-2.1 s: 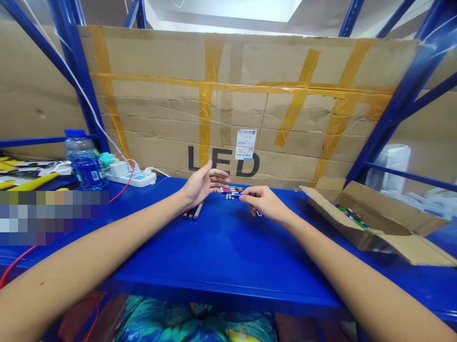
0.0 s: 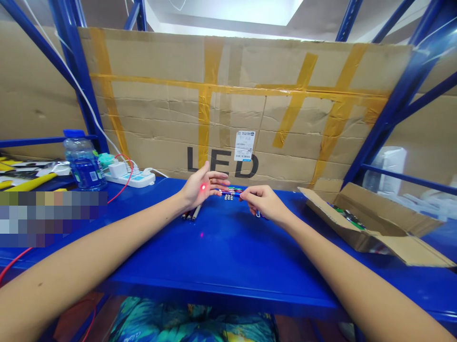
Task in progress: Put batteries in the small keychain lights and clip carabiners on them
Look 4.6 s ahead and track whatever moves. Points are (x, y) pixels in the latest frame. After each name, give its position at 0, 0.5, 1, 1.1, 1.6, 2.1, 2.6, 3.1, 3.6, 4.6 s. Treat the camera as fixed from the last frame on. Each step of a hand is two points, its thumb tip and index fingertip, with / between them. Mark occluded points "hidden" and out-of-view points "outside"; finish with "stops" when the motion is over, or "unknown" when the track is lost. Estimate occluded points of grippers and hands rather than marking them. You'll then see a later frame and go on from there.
blue keychain light: (237, 195) (231, 182) (228, 182) (228, 184) (229, 186) (228, 190) (227, 194) (225, 199) hidden hidden
silver keychain light: (196, 212) (196, 212) (196, 212) (196, 212) (196, 212) (196, 212) (196, 212) (196, 212) (197, 210) (239, 210)
bunch of colored keychain lights: (231, 190) (231, 190) (231, 190) (231, 190) (231, 190) (228, 191) (226, 204) stops
left hand: (210, 159)/(228, 177) (230, 182)/(231, 181) (222, 182)/(225, 181) (222, 184)/(225, 183) (226, 186)/(229, 185) (230, 191)/(231, 189) (230, 204)/(231, 200) (219, 193)/(222, 193) (200, 203)/(200, 205) (218, 204)/(220, 205)
right hand: (240, 194)/(242, 203) (234, 183)/(232, 185) (238, 183)/(230, 183) (238, 185)/(231, 185) (239, 189)/(232, 189) (233, 188)/(230, 190) (233, 200)/(232, 204) (239, 192)/(236, 196) (202, 225)/(197, 216) (247, 219)/(229, 209)

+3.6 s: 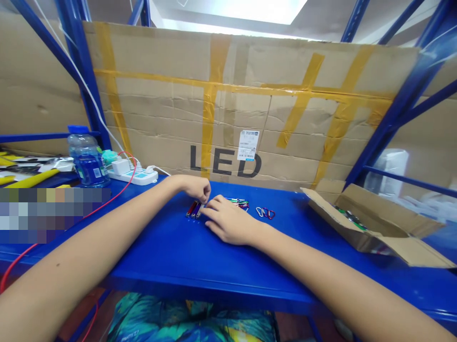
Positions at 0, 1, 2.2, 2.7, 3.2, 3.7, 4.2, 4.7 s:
silver keychain light: (201, 209) (243, 209) (255, 205) (255, 206) (255, 205) (258, 198) (255, 196) (247, 200)
left hand: (204, 202)/(204, 203) (222, 202)/(224, 204) (238, 214)/(240, 214) (238, 215)/(243, 218) (243, 213)/(246, 215) (244, 217)/(242, 216) (240, 210)/(240, 210) (243, 199)/(244, 199)
right hand: (207, 223)/(201, 215) (252, 219)/(234, 208) (262, 211)/(255, 214) (263, 210)/(256, 213) (263, 209)/(255, 212) (264, 203)/(259, 204) (257, 202)/(254, 203) (246, 207)/(244, 206)

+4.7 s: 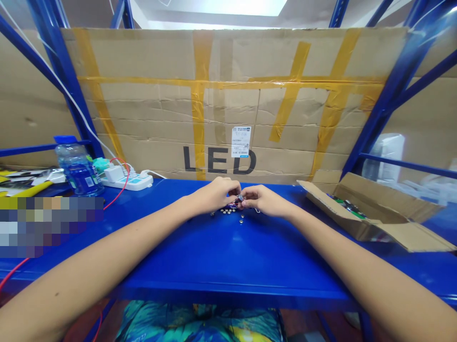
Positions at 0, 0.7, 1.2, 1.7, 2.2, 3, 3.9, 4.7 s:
silver keychain light: (242, 198) (243, 191) (247, 193) (246, 196) (245, 195) (246, 196) (241, 192) (218, 169)
small light end cap: (212, 215) hidden hidden hidden hidden hidden hidden (221, 208)
button cell battery: (241, 221) (241, 221) (241, 221) (241, 221) (241, 221) (239, 220) (239, 192) hidden
button cell battery: (242, 217) (242, 217) (242, 217) (240, 217) (243, 194) hidden hidden hidden
left hand: (237, 197)/(239, 197) (241, 193)/(242, 195) (238, 210)/(239, 213) (237, 218)/(237, 221) (242, 200)/(241, 202) (235, 221)/(235, 226) (241, 195)/(237, 193) (221, 166)/(222, 164)
right hand: (241, 205)/(239, 204) (239, 199)/(239, 195) (245, 199)/(244, 194) (243, 204)/(244, 199) (241, 207)/(243, 202) (244, 205)/(245, 199) (235, 203)/(237, 200) (224, 207)/(221, 210)

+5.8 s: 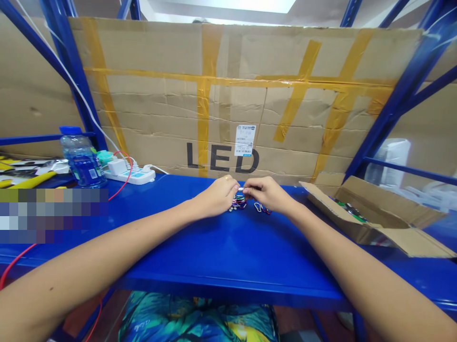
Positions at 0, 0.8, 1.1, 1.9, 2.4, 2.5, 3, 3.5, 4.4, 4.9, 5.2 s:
silver keychain light: (238, 189) (237, 195) (236, 195) (238, 195) (236, 187) (235, 187) (237, 188) (237, 186) (237, 184) (235, 183) (233, 179)
silver carabiner: (258, 206) (258, 206) (258, 206) (258, 206) (258, 206) (258, 208) (249, 196) (246, 188) (246, 185) (244, 184) (248, 180)
small light end cap: (243, 189) (242, 196) (243, 195) (242, 195) (240, 187) (240, 187) (241, 188) (241, 186) (242, 184) (240, 183) (242, 180)
left hand: (238, 185)/(237, 194) (237, 192)/(235, 201) (238, 196)/(236, 199) (238, 193)/(237, 200) (236, 187)/(234, 188) (235, 187)/(233, 188) (238, 190)/(240, 188) (237, 189)/(237, 192) (237, 186)/(238, 182) (235, 186)/(235, 184) (229, 180)/(231, 179)
right hand: (244, 191)/(246, 198) (242, 196)/(245, 204) (242, 196)/(247, 204) (241, 194)/(249, 203) (255, 201)/(263, 205) (255, 208)/(261, 209) (247, 199)/(251, 201) (244, 187)/(251, 189) (245, 186)/(252, 187) (244, 182)/(248, 187) (249, 177)/(250, 180)

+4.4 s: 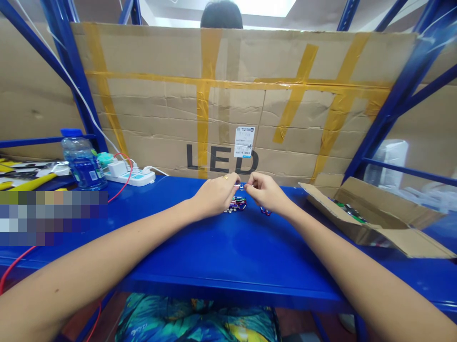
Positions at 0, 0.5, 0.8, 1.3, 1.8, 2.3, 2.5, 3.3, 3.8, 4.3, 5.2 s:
left hand: (237, 187)/(238, 184) (235, 187)/(235, 186) (229, 181)/(231, 180) (230, 181)/(232, 181) (240, 194)/(242, 188) (222, 159)/(235, 173) (229, 164)/(239, 181) (219, 158)/(232, 175) stops
right hand: (245, 188)/(251, 188) (244, 184)/(248, 188) (249, 178)/(250, 181) (251, 181)/(243, 184) (240, 190)/(243, 199) (236, 197)/(241, 200) (239, 195)/(241, 199) (243, 189)/(242, 193) stops

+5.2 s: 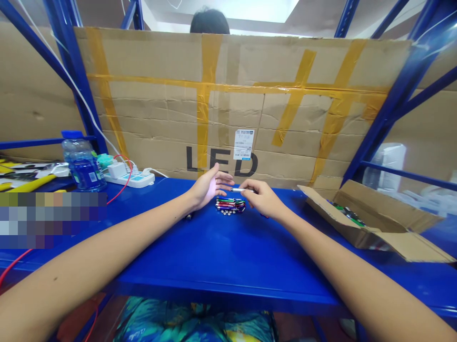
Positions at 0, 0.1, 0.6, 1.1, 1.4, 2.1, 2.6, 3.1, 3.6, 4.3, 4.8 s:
silver keychain light: (239, 190) (238, 190) (239, 190) (241, 189) (240, 188) (241, 188) (240, 189) (234, 184) (228, 190) (225, 196) (225, 196)
silver carabiner: hidden hidden hidden hidden hidden hidden hidden (245, 185) (239, 192) hidden hidden
small light end cap: hidden hidden hidden hidden hidden hidden hidden (242, 185) (236, 192) hidden hidden
left hand: (219, 162)/(233, 179) (219, 162)/(233, 179) (220, 161)/(232, 179) (219, 161)/(233, 179) (217, 160)/(232, 177) (218, 160)/(233, 178) (236, 181)/(237, 184) (229, 185)/(229, 182) (221, 188)/(224, 189) (211, 195)/(223, 192) (209, 205)/(214, 197)
right hand: (242, 191)/(239, 194) (242, 191)/(239, 194) (241, 192)/(239, 194) (243, 190)/(241, 192) (243, 190)/(241, 192) (244, 189)/(241, 191) (241, 191)/(239, 193) (245, 186)/(237, 185) (242, 191)/(235, 191) (243, 195)/(231, 193) (243, 199)/(230, 195)

